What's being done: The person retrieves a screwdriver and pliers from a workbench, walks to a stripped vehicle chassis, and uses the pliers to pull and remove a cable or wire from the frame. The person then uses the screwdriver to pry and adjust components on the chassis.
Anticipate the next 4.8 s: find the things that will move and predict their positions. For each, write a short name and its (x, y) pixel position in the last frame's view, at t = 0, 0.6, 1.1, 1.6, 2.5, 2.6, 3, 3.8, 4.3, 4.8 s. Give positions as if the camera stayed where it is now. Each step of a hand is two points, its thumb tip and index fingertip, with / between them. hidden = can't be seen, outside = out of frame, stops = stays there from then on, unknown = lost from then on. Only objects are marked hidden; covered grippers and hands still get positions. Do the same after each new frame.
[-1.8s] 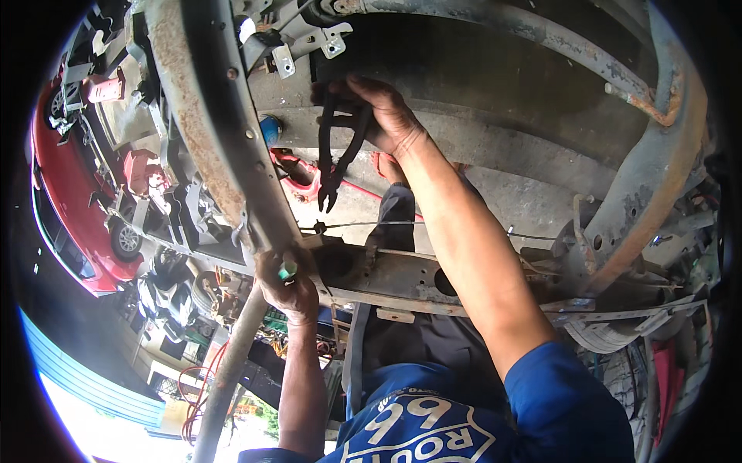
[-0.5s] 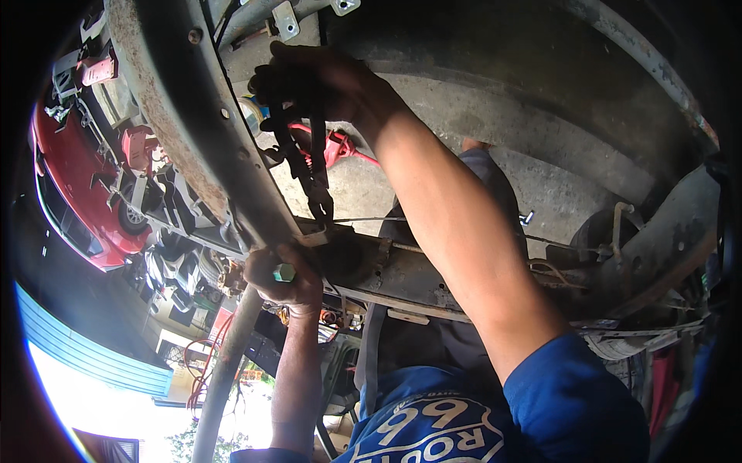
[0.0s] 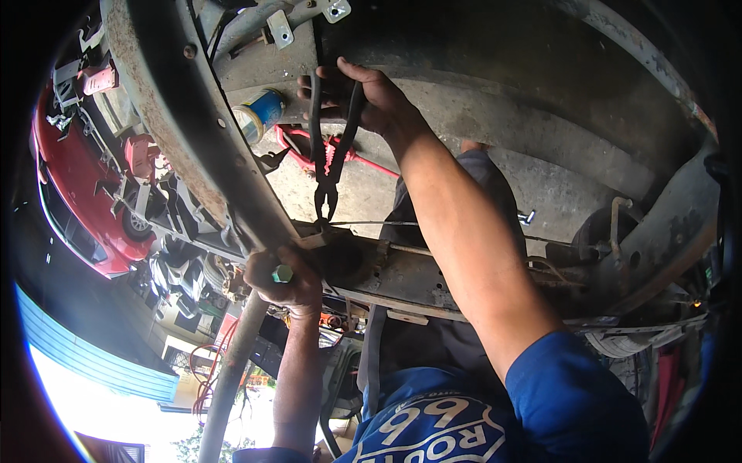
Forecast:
large dark-handled pliers: (329, 156) (341, 160) (342, 158) (335, 175) (350, 140) (351, 141) (358, 136) (359, 148) (376, 132) (373, 124)
green-handled screwdriver: (282, 273) (292, 278) (293, 280) (293, 281) (378, 274) (393, 255) (402, 243) (403, 222) (407, 214) (391, 208)
left hand: (279, 248)/(266, 255) (289, 251)/(272, 259) (290, 253)/(272, 260) (287, 253)/(272, 260) (392, 272)/(392, 253) (414, 260)/(417, 236) (414, 248)/(415, 221) (416, 228)/(420, 207) (420, 224)/(429, 205) (406, 214)/(401, 191)
right hand: (340, 57)/(316, 73) (342, 88)/(323, 101) (340, 88)/(320, 100) (324, 103)/(309, 117) (334, 3)/(331, 25) (326, 4)/(330, 24) (335, 19)/(326, 20) (306, 48)/(321, 55) (338, 54)/(349, 44) (319, 43)/(335, 45)

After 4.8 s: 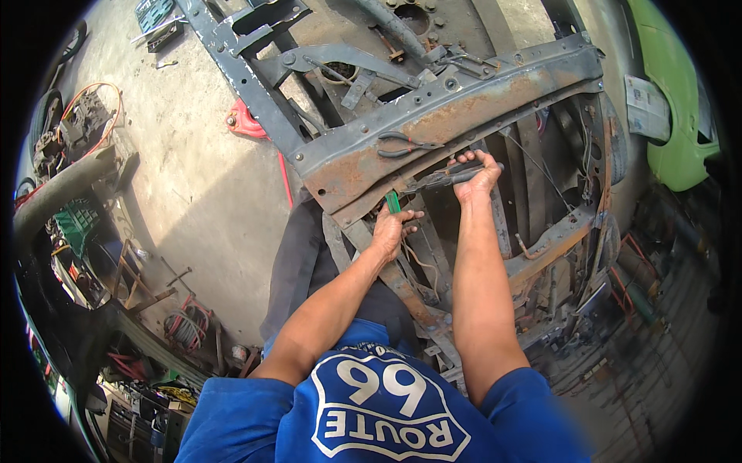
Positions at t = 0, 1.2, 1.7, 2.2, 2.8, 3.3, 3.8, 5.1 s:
large dark-handled pliers: (446, 175) (458, 174) (496, 200) (425, 317) (362, 344) (352, 343) (285, 320) (142, 267)
green-handled screwdriver: (393, 204) (410, 202) (351, 214) (301, 219) (366, 132) (150, 222) (144, 235) hidden
left hand: (412, 212)/(406, 201) (427, 200)/(411, 197) (366, 211)/(371, 216) (311, 219)/(315, 210) (355, 164)/(359, 125) (147, 239)/(147, 217) (143, 243)/(144, 233) (208, 191)/(219, 197)
right hand: (479, 150)/(477, 154) (490, 142)/(484, 144) (532, 193)/(540, 182) (455, 305)/(454, 301) (390, 353)/(384, 348) (356, 327)/(361, 322) (293, 323)/(293, 319) (139, 268)/(150, 253)

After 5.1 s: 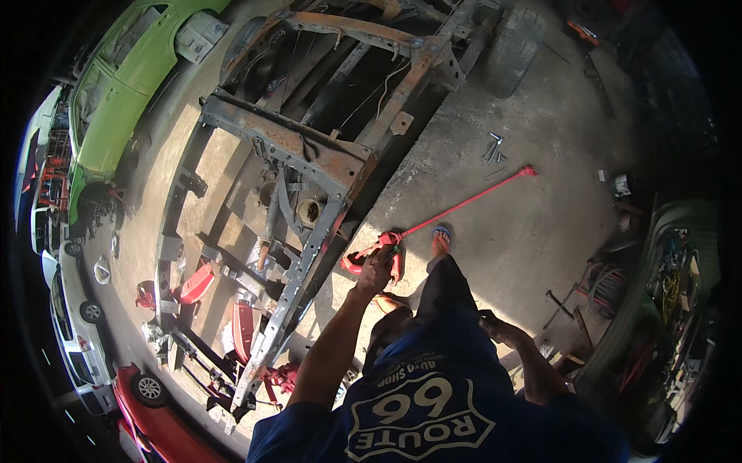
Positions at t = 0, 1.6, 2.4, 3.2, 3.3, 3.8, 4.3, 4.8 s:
large dark-handled pliers: (482, 321) (372, 262) (358, 166) (374, 160) (388, 169) (396, 181) (390, 183) (376, 174)
left hand: (391, 257)/(393, 247) (352, 143)/(359, 135) (351, 139)/(361, 132) (360, 141)/(367, 133) (359, 141)/(366, 132) (355, 143)/(360, 134) (362, 138)/(367, 129) (357, 146)/(362, 141)
right hand: (476, 320)/(475, 315) (359, 272)/(376, 263) (342, 173)/(366, 175) (354, 168)/(375, 174) (358, 168)/(376, 176) (373, 179)/(388, 190) (367, 186)/(389, 190) (354, 175)/(376, 181)

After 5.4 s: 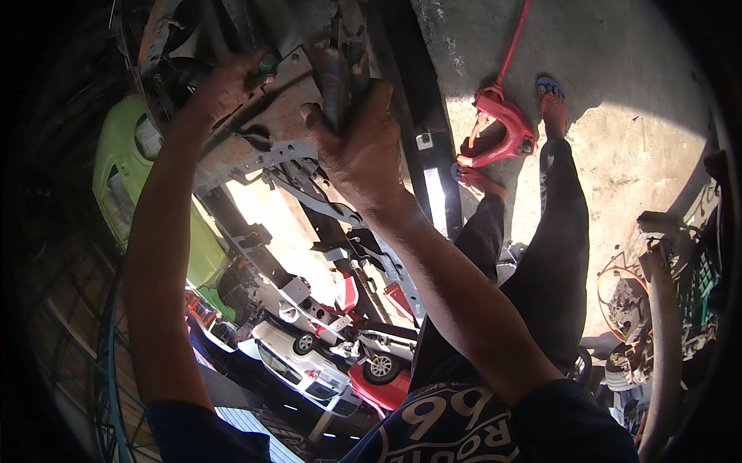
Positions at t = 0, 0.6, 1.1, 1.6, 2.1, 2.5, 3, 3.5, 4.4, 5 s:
large dark-handled pliers: (343, 72) (599, 172) (672, 166) (596, 140) hidden hidden hidden hidden outside outside
green-handled screwdriver: (265, 67) (419, 217) (482, 291) (470, 299) (516, 203) (418, 73) (564, 198) (305, 63) (340, 35) (266, 50)
left hand: (274, 69)/(272, 52) (395, 252)/(397, 242) (494, 301)/(496, 299) (480, 300)/(489, 305) (530, 217)/(516, 216) (446, 87)/(437, 96) (577, 203)/(580, 212) (313, 66)/(307, 59) (346, 25)/(341, 41) (268, 51)/(263, 52)
right hand: (310, 118)/(359, 89) (604, 209)/(617, 189) (671, 209)/(680, 199) (633, 189)/(622, 121) unknown

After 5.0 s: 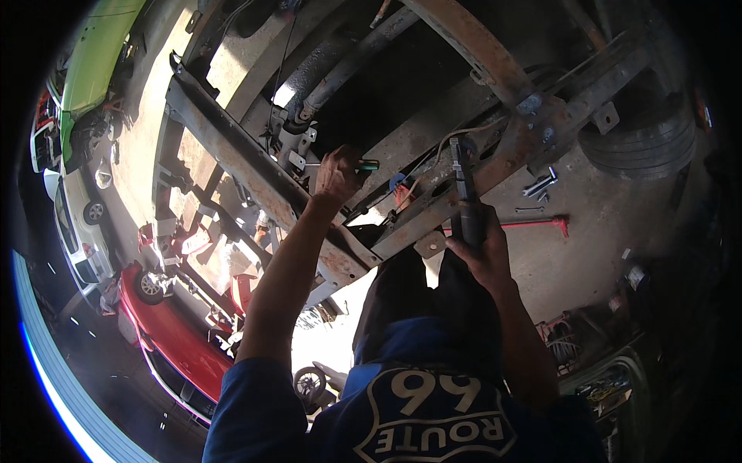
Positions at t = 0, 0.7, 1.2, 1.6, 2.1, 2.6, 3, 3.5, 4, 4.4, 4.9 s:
large dark-handled pliers: (465, 191) (361, 225) (366, 188) (352, 185) (363, 174) (333, 169) (330, 172) (333, 176) (389, 197) (500, 310) (551, 279)
green-handled screwdriver: (364, 166) (310, 160) (309, 149) (314, 153) (317, 148) (318, 147) (316, 146) (313, 150) (330, 165) (399, 277) (393, 235)
left hand: (363, 168)/(362, 161) (320, 151)/(311, 150) (321, 142)/(313, 142) (320, 141)/(314, 141) (314, 146)/(322, 135) (313, 145)/(319, 133) (315, 145)/(318, 134) (315, 145)/(313, 139) (343, 150)/(335, 152) (398, 278)/(400, 269) (400, 242)/(397, 234)
right hand: (450, 241)/(466, 205) (361, 267)/(371, 232) (332, 223)/(351, 211) (321, 221)/(340, 208) (325, 188)/(344, 186) (301, 183)/(320, 186) (309, 183)/(318, 187) (305, 190)/(315, 196) (359, 222)/(375, 213) (491, 330)/(505, 325) (533, 304)/(549, 299)

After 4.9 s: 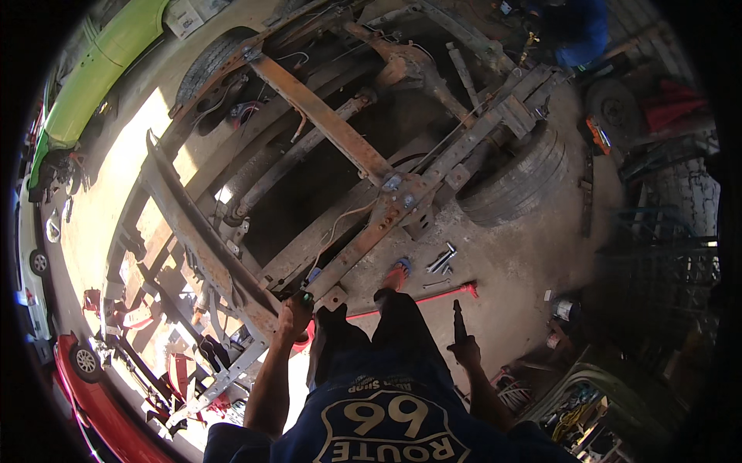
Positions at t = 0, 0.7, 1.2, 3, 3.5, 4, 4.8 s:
large dark-handled pliers: (459, 325) (470, 323) (476, 322) (346, 206) (352, 211) (333, 218) (316, 229)
green-handled screwdriver: (306, 297) (336, 212) hidden (351, 365) (350, 358) (318, 326) (304, 283)
left hand: (311, 302)/(309, 297) (340, 214)/(337, 213) (349, 212)/(345, 213) (353, 356)/(355, 363) (351, 352)/(352, 358) (322, 326)/(313, 319) (306, 281)/(302, 277)
right hand: (448, 350)/(463, 343) (446, 368)/(450, 370) (471, 335)/(478, 342) (356, 228)/(351, 207) (355, 232)/(355, 206) (347, 235)/(345, 209) (337, 245)/(335, 219)

